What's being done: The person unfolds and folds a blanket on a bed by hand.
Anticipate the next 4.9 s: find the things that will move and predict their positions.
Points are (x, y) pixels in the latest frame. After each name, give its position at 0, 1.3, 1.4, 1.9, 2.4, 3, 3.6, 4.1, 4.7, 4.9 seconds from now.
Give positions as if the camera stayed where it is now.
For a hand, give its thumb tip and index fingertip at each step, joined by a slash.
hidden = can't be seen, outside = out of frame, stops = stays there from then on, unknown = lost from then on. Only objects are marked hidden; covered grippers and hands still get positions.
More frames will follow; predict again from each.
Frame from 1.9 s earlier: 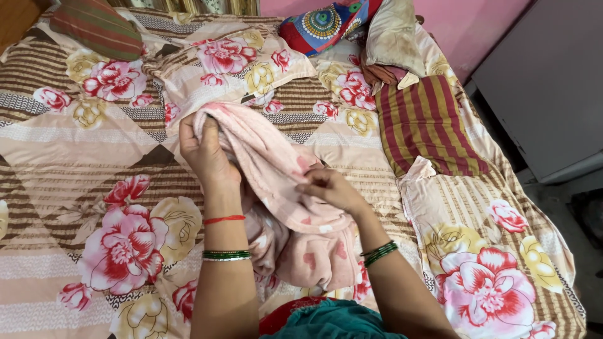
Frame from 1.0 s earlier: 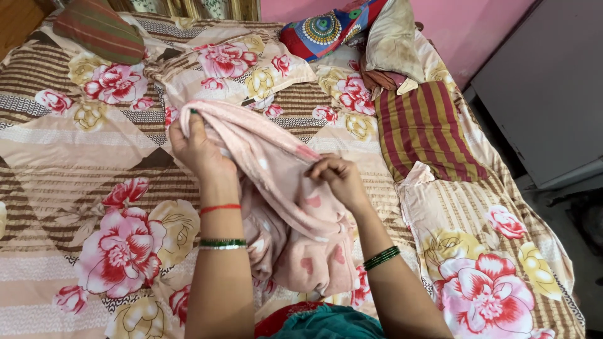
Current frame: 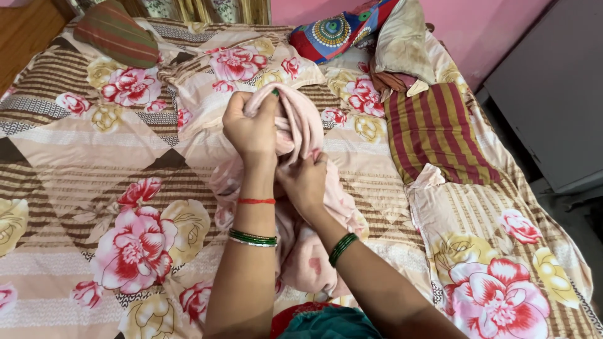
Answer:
pink heart-patterned blanket: (288, 188) (282, 195) (281, 197) (297, 209) (298, 210) (282, 188) (280, 187) (286, 186) (273, 183) (272, 184)
left hand: (269, 94)/(261, 106) (203, 134)/(198, 130) (207, 138)/(204, 135) (287, 153)/(287, 111) (288, 150)/(292, 148) (214, 100)/(212, 100) (212, 107)/(213, 98) (205, 107)/(207, 102) (213, 103)/(216, 99) (212, 103)/(216, 99)
right hand: (279, 171)/(298, 159) (339, 130)/(346, 135) (325, 139)/(333, 143) (279, 140)/(295, 139) (290, 141)/(290, 146) (305, 178)/(312, 177) (305, 185)/(298, 173) (338, 148)/(336, 141) (284, 191)/(291, 178) (288, 175)/(289, 183)

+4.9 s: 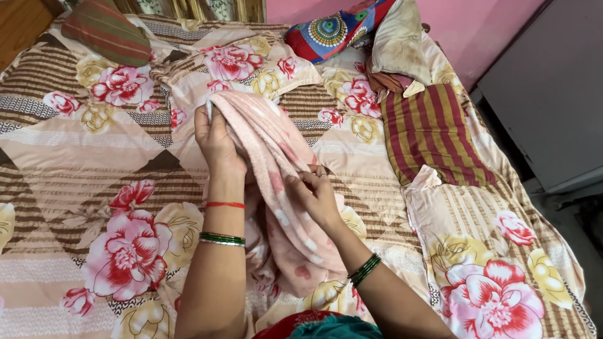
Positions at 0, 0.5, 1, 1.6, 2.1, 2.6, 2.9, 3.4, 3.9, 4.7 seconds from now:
pink heart-patterned blanket: (275, 188) (284, 191) (286, 194) (284, 193) (286, 191) (283, 191) (283, 188) (279, 196) (273, 198) (286, 172)
left hand: (214, 105)/(218, 101) (215, 101)/(216, 104) (238, 106)/(231, 106) (215, 102)/(211, 109) (216, 101)/(212, 105) (233, 94)/(226, 101) (256, 94)/(247, 100) (214, 109)/(208, 112) (196, 111)/(191, 117) (190, 120)/(185, 121)
right hand: (291, 179)/(292, 187) (310, 172)/(319, 173) (333, 164)/(333, 160) (328, 185)/(330, 184) (334, 163)/(341, 167) (306, 188)/(302, 183) (270, 185)/(292, 176) (314, 169)/(315, 168) (318, 187)/(323, 183) (351, 103)/(348, 109)

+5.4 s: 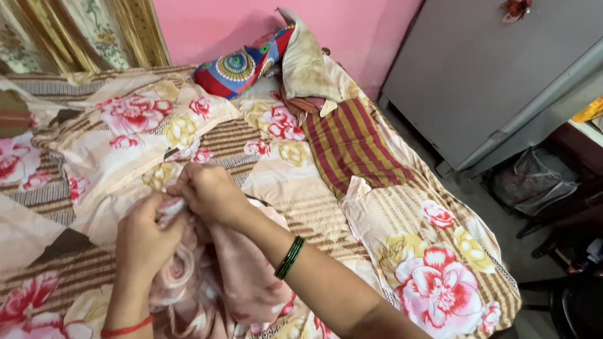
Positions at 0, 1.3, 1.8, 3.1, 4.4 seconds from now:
pink heart-patterned blanket: (221, 268) (188, 240) (181, 240) (195, 244) (200, 249)
left hand: (189, 212)/(172, 197) (111, 187)/(100, 182) (79, 175)/(65, 173) (96, 181)/(85, 183) (128, 178)/(116, 178)
right hand: (177, 188)/(187, 184) (212, 215)/(208, 205) (209, 220)/(210, 205) (229, 198)/(235, 192) (241, 232)/(255, 234)

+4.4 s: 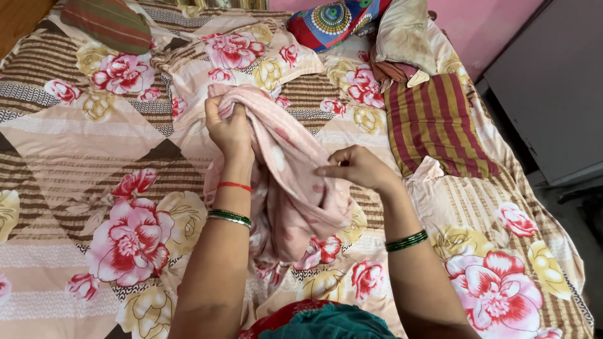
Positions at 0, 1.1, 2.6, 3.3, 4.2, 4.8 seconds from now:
pink heart-patterned blanket: (283, 179) (274, 179) (287, 192) (278, 166) (272, 169) (270, 171)
left hand: (238, 103)/(230, 100) (236, 107)/(226, 101) (285, 161)/(294, 118) (255, 115)/(244, 99) (233, 116)/(229, 110) (237, 115)/(232, 109)
right hand: (322, 174)/(333, 180) (305, 183)/(310, 180) (304, 145)/(296, 143) (328, 167)/(331, 140) (339, 178)/(328, 181) (324, 172)/(322, 164)

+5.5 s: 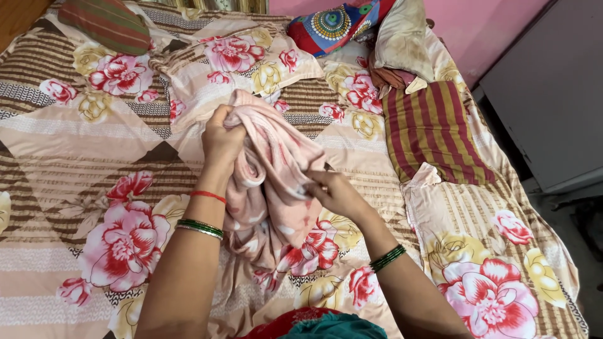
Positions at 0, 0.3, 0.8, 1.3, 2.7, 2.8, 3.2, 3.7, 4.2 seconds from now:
pink heart-patterned blanket: (269, 177) (267, 177) (264, 180) (276, 173) (263, 137) (259, 134) (277, 171) (273, 178) (273, 179)
left hand: (245, 123)/(241, 114) (241, 123)/(238, 115) (220, 132)/(218, 122) (221, 124)/(213, 112) (321, 134)/(310, 127) (315, 139)/(309, 129) (300, 129)/(297, 115) (284, 138)/(273, 125) (293, 144)/(291, 135)
right hand: (306, 185)/(304, 185) (297, 211)/(302, 191) (325, 190)/(323, 174) (353, 171)/(367, 150) (323, 143)/(318, 138) (321, 142)/(317, 135) (324, 144)/(318, 126) (315, 164)/(303, 145) (304, 158)/(308, 150)

